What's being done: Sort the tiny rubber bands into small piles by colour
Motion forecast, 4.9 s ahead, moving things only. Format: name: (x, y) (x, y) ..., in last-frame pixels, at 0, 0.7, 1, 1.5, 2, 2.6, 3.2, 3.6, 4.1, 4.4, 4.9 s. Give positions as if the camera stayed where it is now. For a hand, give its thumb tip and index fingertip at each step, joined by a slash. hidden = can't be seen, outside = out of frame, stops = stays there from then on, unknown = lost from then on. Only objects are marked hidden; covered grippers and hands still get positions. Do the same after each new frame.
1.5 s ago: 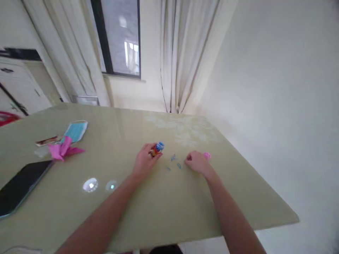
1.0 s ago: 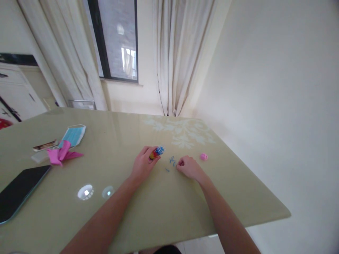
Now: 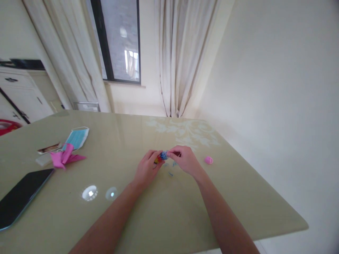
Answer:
clear tube of coloured rubber bands: (160, 157) (155, 155) (154, 155) (155, 154) (154, 153) (158, 157) (160, 159) (156, 155) (158, 158) (161, 160) (159, 160)
tiny blue rubber band: (171, 174) (171, 174) (171, 174) (171, 174) (171, 174) (171, 174) (171, 174) (171, 174) (170, 156) (168, 158) hidden
pinch of tiny blue rubber bands: (175, 164) (174, 164) (172, 165) (168, 163) (164, 165) (168, 153) (167, 155) hidden hidden hidden hidden
left hand: (161, 161)/(163, 152) (157, 158)/(156, 150) (158, 157)/(156, 150) (158, 157)/(156, 150) (158, 157)/(156, 149) (159, 160)/(159, 151) (160, 161)/(162, 154) (160, 158)/(158, 151) (159, 160)/(159, 151) (160, 162)/(163, 155) (161, 162)/(162, 153)
right hand: (167, 153)/(166, 157) (177, 162)/(175, 164) (174, 165)/(173, 166) (170, 163)/(169, 164) (165, 165)/(164, 164) (170, 152)/(170, 154) (169, 156)/(166, 156) (173, 157)/(172, 157) (172, 159)/(172, 161) (170, 159)/(167, 161) (171, 163)/(164, 158)

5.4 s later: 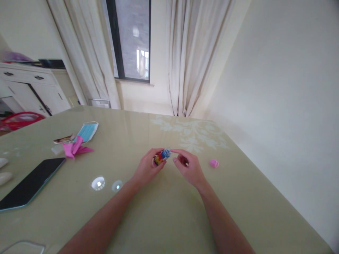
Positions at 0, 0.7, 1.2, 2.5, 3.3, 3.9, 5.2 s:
clear tube of coloured rubber bands: (162, 157) (159, 152) (165, 160) (166, 158) (168, 158) (171, 157) (206, 142)
pink tube cap: (215, 163) (204, 158) (173, 153) (172, 158) (175, 157) (176, 156) (209, 136)
left hand: (165, 161)/(165, 151) (161, 154)/(157, 147) (167, 164)/(168, 152) (162, 158)/(169, 154) (166, 159)/(171, 155) (171, 161)/(174, 155) (168, 162)/(170, 159)
right hand: (174, 159)/(170, 151) (200, 154)/(200, 157) (175, 158)/(172, 149) (174, 153)/(174, 162) (178, 152)/(177, 158) (177, 153)/(179, 161) (207, 144)/(208, 138)

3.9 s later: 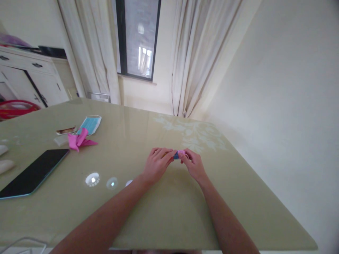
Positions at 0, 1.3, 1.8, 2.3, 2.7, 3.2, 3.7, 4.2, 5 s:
clear tube of coloured rubber bands: (175, 155) (206, 143) (210, 144) (210, 144) (210, 144) (182, 148) (172, 155) (169, 156) (156, 144)
pink tube cap: (181, 154) (210, 137) (213, 137) (213, 137) (213, 137) (183, 139) (181, 155) (181, 154) (193, 150)
left hand: (174, 159)/(177, 153) (170, 160)/(171, 158) (171, 168)/(167, 171) (164, 166)/(163, 170) (162, 155)/(156, 163) (171, 159)/(169, 147) (165, 156)/(167, 148) (166, 160)/(166, 153) (155, 144)/(146, 137)
right hand: (180, 152)/(181, 159) (207, 145)/(208, 140) (161, 168)/(158, 159) (156, 172)/(155, 159) (204, 142)/(214, 142) (174, 154)/(176, 149) (172, 154)/(174, 153) (172, 158)/(172, 149) (188, 152)/(189, 146)

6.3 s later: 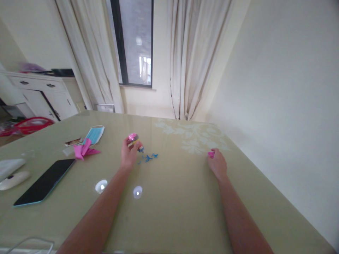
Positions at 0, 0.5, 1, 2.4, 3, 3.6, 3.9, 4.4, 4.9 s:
clear tube of coloured rubber bands: (136, 143) (136, 143) (145, 143) (154, 136) (154, 138) (153, 139) (153, 139) (157, 137) (156, 139)
left hand: (140, 142)/(134, 137) (141, 142)/(133, 137) (149, 145)/(144, 138) (140, 141)/(147, 142) (144, 144)/(145, 146) (147, 143)/(150, 143) (149, 145)/(148, 146) (153, 150)/(149, 147) (155, 147)/(153, 144)
right hand: (211, 155)/(211, 150) (214, 158)/(215, 151) (165, 151)/(164, 138) (156, 132)/(157, 128) (157, 132)/(158, 129) (155, 135)/(155, 131) (157, 135)/(157, 131) (160, 133)/(161, 125) (157, 136)/(158, 131)

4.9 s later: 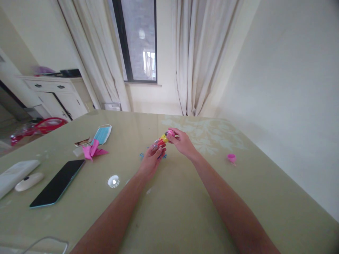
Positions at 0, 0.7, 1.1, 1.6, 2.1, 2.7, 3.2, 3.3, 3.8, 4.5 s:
left hand: (164, 147)/(161, 144) (161, 147)/(157, 146) (162, 147)/(160, 145) (161, 147)/(158, 147) (162, 147)/(160, 145) (162, 147)/(158, 145) (162, 147)/(158, 147) (161, 147)/(157, 147) (156, 146)/(154, 148) (161, 150)/(158, 152)

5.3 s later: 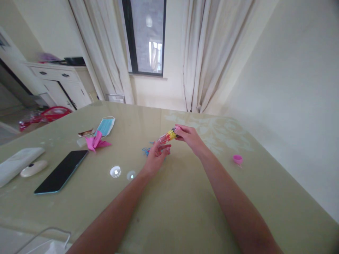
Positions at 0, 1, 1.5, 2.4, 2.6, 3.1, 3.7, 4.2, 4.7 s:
clear tube of coloured rubber bands: (170, 135) (170, 135) (170, 133) (151, 132) (149, 131) (159, 133) (160, 132) (161, 133) (158, 131)
left hand: (172, 147)/(167, 137) (164, 142)/(158, 143) (166, 146)/(163, 148) (160, 139)/(156, 137) (157, 136)/(156, 137) (166, 142)/(166, 140) (164, 141)/(162, 135) (164, 141)/(163, 134) (161, 139)/(160, 133)
right hand: (174, 130)/(171, 129) (174, 130)/(174, 124) (174, 130)/(175, 120) (165, 140)/(163, 143) (161, 149)/(156, 145) (163, 152)/(161, 142) (162, 153)/(160, 139) (161, 154)/(160, 140) (160, 155)/(159, 141)

